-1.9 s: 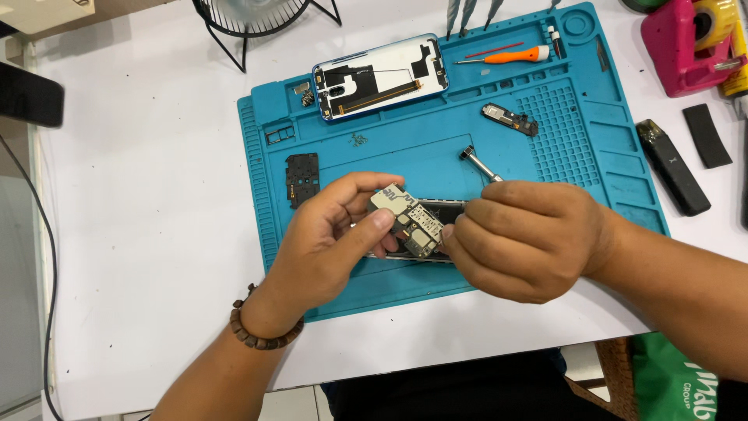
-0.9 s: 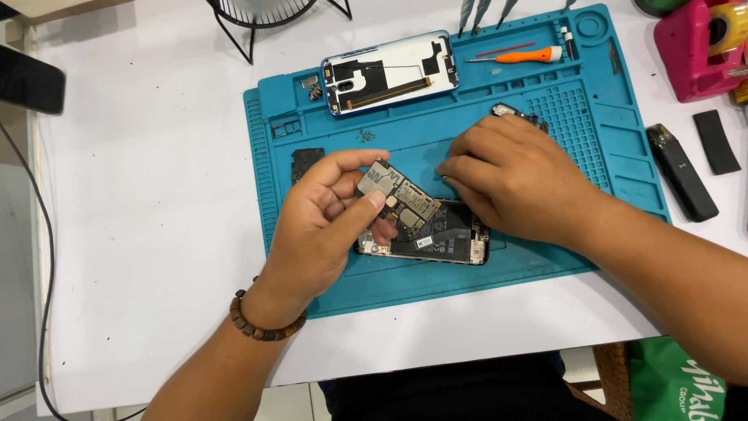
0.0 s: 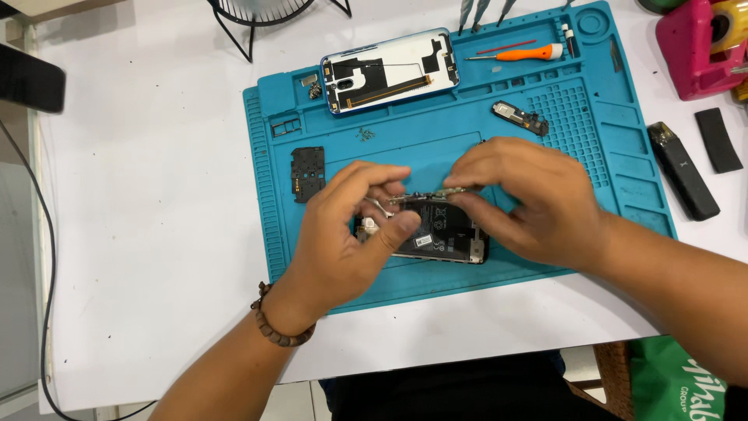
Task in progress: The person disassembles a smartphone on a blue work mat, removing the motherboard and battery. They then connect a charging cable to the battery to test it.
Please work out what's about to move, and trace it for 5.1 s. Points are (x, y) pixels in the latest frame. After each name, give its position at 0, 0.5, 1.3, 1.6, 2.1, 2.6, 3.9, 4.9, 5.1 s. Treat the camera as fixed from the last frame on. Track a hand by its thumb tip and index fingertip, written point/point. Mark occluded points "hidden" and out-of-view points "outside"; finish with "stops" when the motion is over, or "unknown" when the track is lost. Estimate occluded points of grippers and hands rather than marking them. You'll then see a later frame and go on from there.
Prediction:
small black camera module: hidden hidden hidden hidden hidden (425, 202) (425, 66) (416, 67) (416, 67)
left hand: (414, 215)/(410, 176) (410, 211)/(422, 200) (419, 219)/(428, 202) (422, 221)/(431, 206) (421, 217)/(431, 205) (419, 215)/(430, 203) (401, 207)/(417, 194) stops
right hand: (449, 201)/(449, 186) (446, 204)/(445, 192) (439, 202)/(440, 200) (438, 201)/(439, 200) (438, 201)/(445, 200) (435, 197)/(434, 203) (440, 55)/(437, 53) (429, 197)/(434, 197) (430, 198)/(429, 195)

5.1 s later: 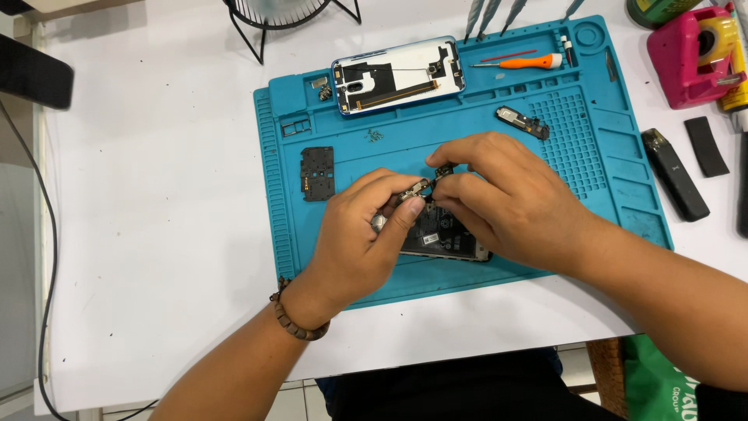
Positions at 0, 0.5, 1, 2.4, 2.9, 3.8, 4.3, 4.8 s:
phone motherboard: (427, 188) (424, 197) (425, 190) (424, 192) (426, 192) (428, 192) (417, 188) (404, 186)
small camera module with flex connector: hidden hidden (433, 186) (436, 73) (434, 71) (433, 60) stops
left hand: (418, 200)/(429, 188) (422, 205)/(433, 192) (418, 200)/(432, 187) (413, 201)/(426, 186) (414, 200)/(428, 187) (413, 198)/(427, 184) (406, 197)/(417, 175) (398, 196)/(410, 176)
right hand: (443, 195)/(442, 193) (443, 198)/(445, 199) (441, 191)/(446, 194) (444, 74)/(442, 72) (442, 74)/(439, 69) (455, 59)/(442, 55) unknown

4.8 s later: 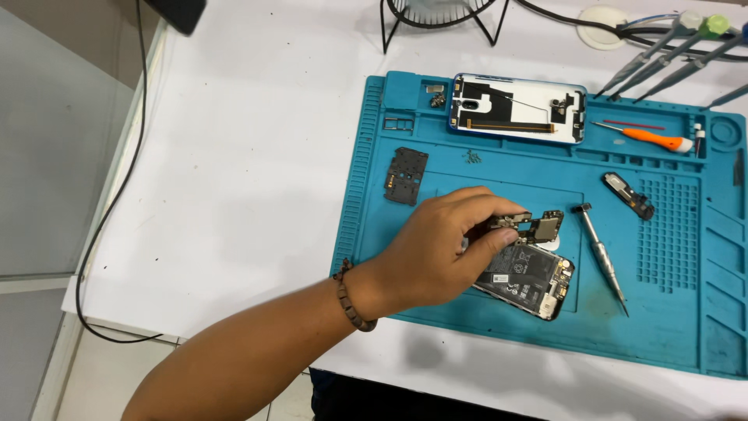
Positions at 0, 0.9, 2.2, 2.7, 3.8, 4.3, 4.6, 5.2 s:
phone motherboard: (527, 226) (557, 251) (558, 256) (556, 249) (567, 210) stops
tiny camera module with copper flex: hidden hidden hidden (544, 234) (557, 252) (545, 263) stops
left hand: (512, 232)/(525, 215) (526, 243)/(536, 243) (536, 241)/(530, 238) (540, 240)/(535, 238) (544, 256)/(554, 250) (544, 259)/(556, 256) (547, 264)/(558, 261) (546, 268)/(542, 273)

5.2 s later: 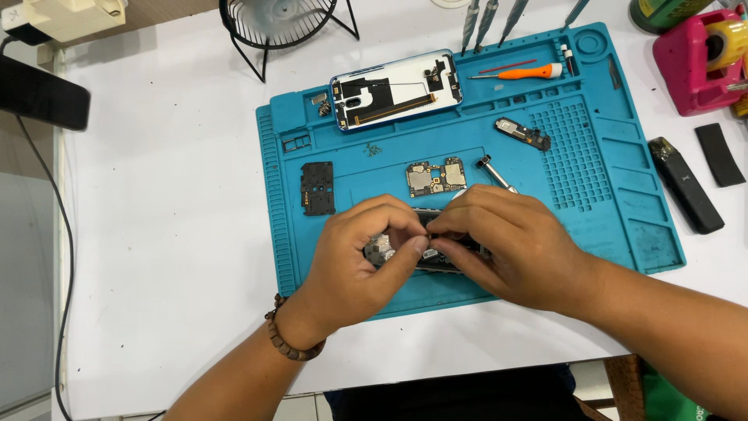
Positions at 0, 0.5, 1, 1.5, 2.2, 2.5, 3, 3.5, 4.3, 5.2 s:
left hand: (424, 239)/(423, 244) (422, 239)/(426, 243) (423, 240)/(425, 245) (427, 243)/(428, 246) (425, 247)/(426, 249) (423, 247)/(421, 250) (426, 241)/(421, 247) (424, 241)/(421, 246) (416, 236)/(416, 245) (400, 226)/(402, 234)
right hand: (430, 245)/(433, 230) (430, 246)/(433, 232) (431, 247)/(433, 232) (436, 243)/(436, 240) (435, 247)/(433, 245) (435, 248)/(432, 240) (432, 246)/(431, 238) (438, 236)/(436, 236) (443, 233)/(444, 233) (446, 225)/(448, 228)

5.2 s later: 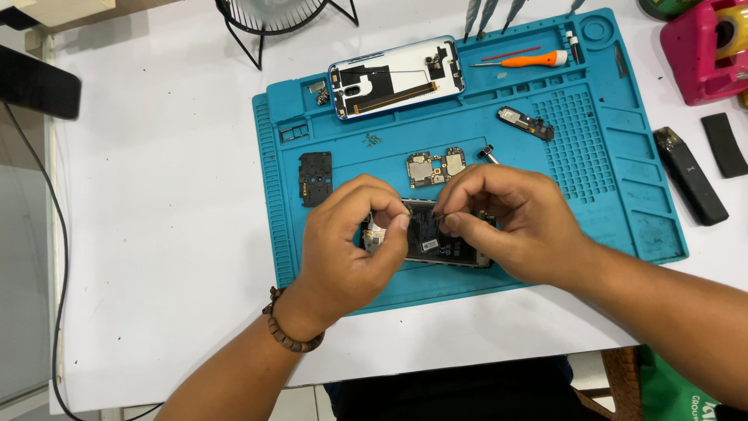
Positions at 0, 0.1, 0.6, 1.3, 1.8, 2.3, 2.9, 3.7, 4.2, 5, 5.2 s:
phone motherboard: (436, 166) (436, 166) (436, 166) (436, 166) (436, 166) (436, 165) (430, 190) (423, 196) (432, 202) (427, 205) (426, 205)
tiny camera module with copper flex: (439, 219) (441, 214) (465, 159) (433, 95) (415, 58) stops
left hand: (401, 217)/(402, 225) (395, 212)/(400, 218) (334, 158)/(323, 156) (255, 140)/(245, 171) (228, 153)/(220, 170) (244, 134)/(241, 137) (402, 211)/(408, 173) (391, 205)/(398, 178) (397, 207)/(396, 204) (391, 204)/(408, 208) (390, 204)/(409, 209)
right hand: (448, 217)/(449, 219) (448, 213)/(451, 215) (472, 164)/(478, 162) (422, 55)/(422, 55) (458, 160)/(453, 135) (459, 181)/(457, 141) (460, 197)/(469, 197) (462, 211)/(442, 183) (448, 215)/(445, 204) (442, 220)/(443, 209) (442, 220)/(443, 209)

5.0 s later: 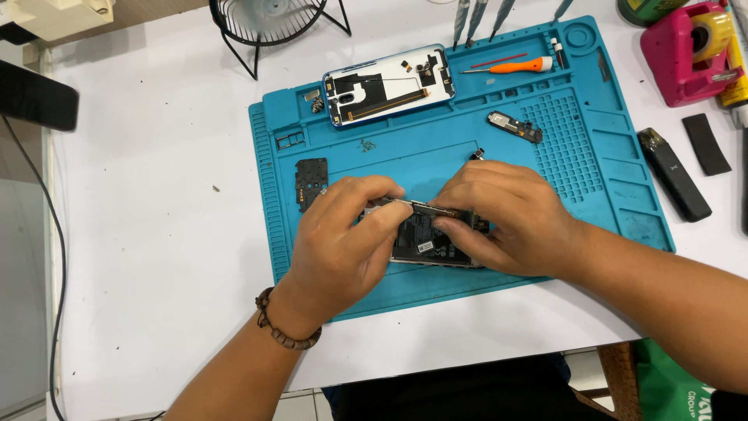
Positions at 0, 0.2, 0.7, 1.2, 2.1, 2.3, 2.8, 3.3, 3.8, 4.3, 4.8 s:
phone motherboard: (421, 207) (420, 207) (426, 205) (427, 203) (424, 206) (424, 206) (424, 206) (422, 203) (422, 182) (428, 166) (424, 166)
gray shielding foil piece: hidden hidden hidden hidden hidden hidden hidden hidden (397, 197) (392, 184) (391, 179)
left hand: (386, 206)/(402, 209) (385, 206)/(403, 210) (391, 204)/(399, 211) (396, 203)/(402, 205) (397, 210)/(400, 217) (398, 210)/(398, 219) (397, 209)/(398, 214) (395, 201)/(390, 209) (390, 199)/(389, 204) (381, 187)/(386, 185) (381, 185)/(389, 184)
right hand: (436, 221)/(436, 210) (435, 221)/(437, 210) (434, 213)/(433, 211) (433, 211)/(432, 207) (430, 213)/(431, 211) (430, 211)/(430, 210) (432, 212)/(435, 210) (433, 208)/(434, 205) (442, 186)/(442, 180) (439, 172)/(438, 144) (431, 168)/(438, 145)

